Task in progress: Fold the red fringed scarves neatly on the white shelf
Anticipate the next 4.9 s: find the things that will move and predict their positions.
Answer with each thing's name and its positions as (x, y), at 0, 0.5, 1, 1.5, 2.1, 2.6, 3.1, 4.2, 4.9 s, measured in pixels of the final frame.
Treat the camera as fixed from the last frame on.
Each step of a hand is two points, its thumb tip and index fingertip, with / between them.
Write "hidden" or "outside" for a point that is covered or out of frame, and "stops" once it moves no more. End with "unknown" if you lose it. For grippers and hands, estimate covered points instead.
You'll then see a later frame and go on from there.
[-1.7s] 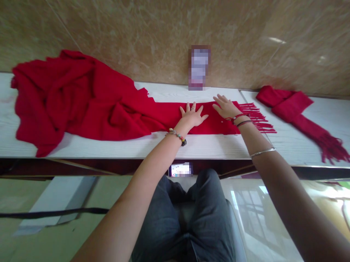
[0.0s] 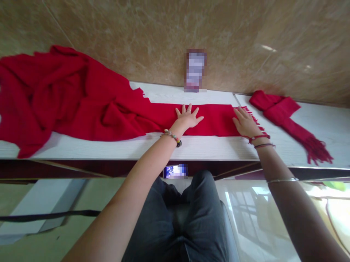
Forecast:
right hand: (231, 119)/(230, 110) (236, 125)/(233, 117) (216, 125)/(212, 117) (225, 116)/(223, 108) (212, 116)/(211, 110) (216, 115)/(215, 109) (219, 113)/(217, 110) (215, 115)/(210, 111) (219, 129)/(213, 124)

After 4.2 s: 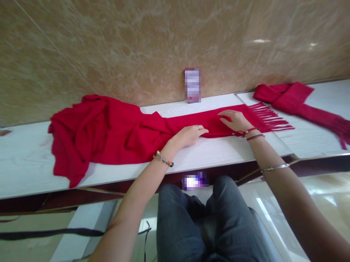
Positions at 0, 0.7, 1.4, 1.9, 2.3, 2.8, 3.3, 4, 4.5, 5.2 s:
left hand: (200, 136)/(209, 133) (198, 128)/(201, 127) (191, 130)/(197, 130) (205, 135)/(209, 127) (217, 131)/(218, 130) (216, 131)/(218, 129) (213, 136)/(226, 130) (213, 133)/(221, 134) (213, 133)/(217, 132) (212, 138)/(213, 140)
right hand: (221, 119)/(216, 116) (229, 132)/(222, 128) (235, 128)/(232, 125) (239, 125)/(236, 127) (244, 128)/(240, 125) (248, 125)/(243, 127) (250, 131)/(239, 129) (249, 131)/(243, 133) (249, 129)/(248, 133) (255, 134)/(251, 137)

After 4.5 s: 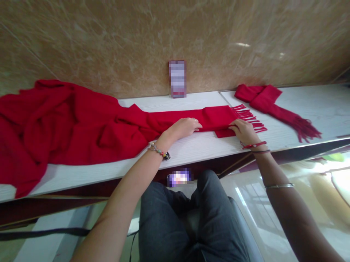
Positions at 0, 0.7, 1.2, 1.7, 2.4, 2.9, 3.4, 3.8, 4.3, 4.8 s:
left hand: (198, 129)/(201, 129) (196, 135)/(197, 136) (191, 136)/(190, 138) (207, 144)/(213, 136) (208, 145)/(211, 138) (207, 146)/(212, 139) (200, 127)/(198, 118) (198, 129)/(193, 118) stops
right hand: (230, 126)/(229, 129) (235, 131)/(232, 133) (238, 132)/(233, 135) (237, 135)/(234, 136) (215, 123)/(209, 116) (209, 114)/(204, 109) (210, 113)/(207, 105) (218, 109)/(217, 103) (220, 112)/(218, 107) (211, 116)/(208, 110)

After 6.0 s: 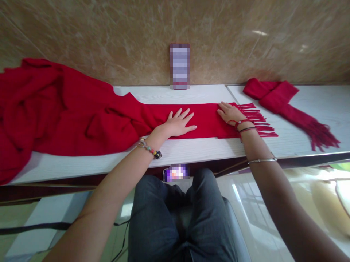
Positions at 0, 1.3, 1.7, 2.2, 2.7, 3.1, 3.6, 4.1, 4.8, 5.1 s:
right hand: (217, 111)/(216, 105) (228, 105)/(228, 98) (218, 111)/(216, 105) (211, 113)/(209, 106) (216, 109)/(215, 100) (224, 108)/(222, 107) (213, 112)/(210, 105) (212, 112)/(209, 103) (207, 115)/(202, 108) (206, 115)/(202, 106)

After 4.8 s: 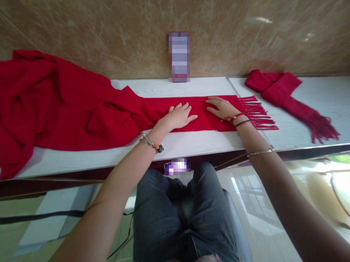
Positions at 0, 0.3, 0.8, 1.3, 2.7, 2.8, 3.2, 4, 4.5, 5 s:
left hand: (197, 116)/(191, 107) (196, 119)/(191, 107) (198, 119)/(185, 104) (199, 118)/(189, 102) (195, 116)/(190, 104) (199, 120)/(198, 105) (194, 124)/(213, 116) (201, 115)/(202, 115) (198, 129)/(207, 130) (205, 130)/(210, 130)
right hand: (207, 108)/(203, 102) (206, 109)/(202, 100) (210, 105)/(207, 96) (212, 105)/(209, 97) (218, 111)/(212, 103) (227, 114)/(221, 107) (231, 127)/(223, 125) (238, 116)/(233, 118) (236, 128)/(231, 129) (236, 126)/(233, 129)

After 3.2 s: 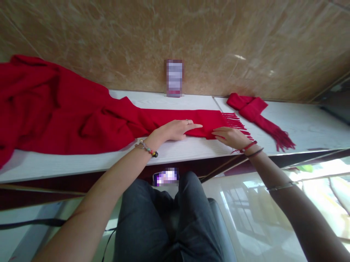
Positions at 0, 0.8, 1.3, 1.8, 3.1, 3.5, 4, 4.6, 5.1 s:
left hand: (186, 133)/(202, 127) (191, 125)/(192, 126) (189, 138)/(196, 139) (194, 138)/(199, 139) (202, 141)/(210, 140) (200, 141)/(208, 139) (200, 146)/(209, 142) (201, 145)/(207, 137) (200, 145)/(206, 136)
right hand: (216, 137)/(210, 136) (222, 128)/(218, 129) (220, 138)/(216, 139) (220, 136)/(218, 138) (216, 134)/(215, 134) (215, 136)/(214, 137) (213, 138)/(213, 139) (218, 134)/(211, 131) (203, 125)/(200, 118)

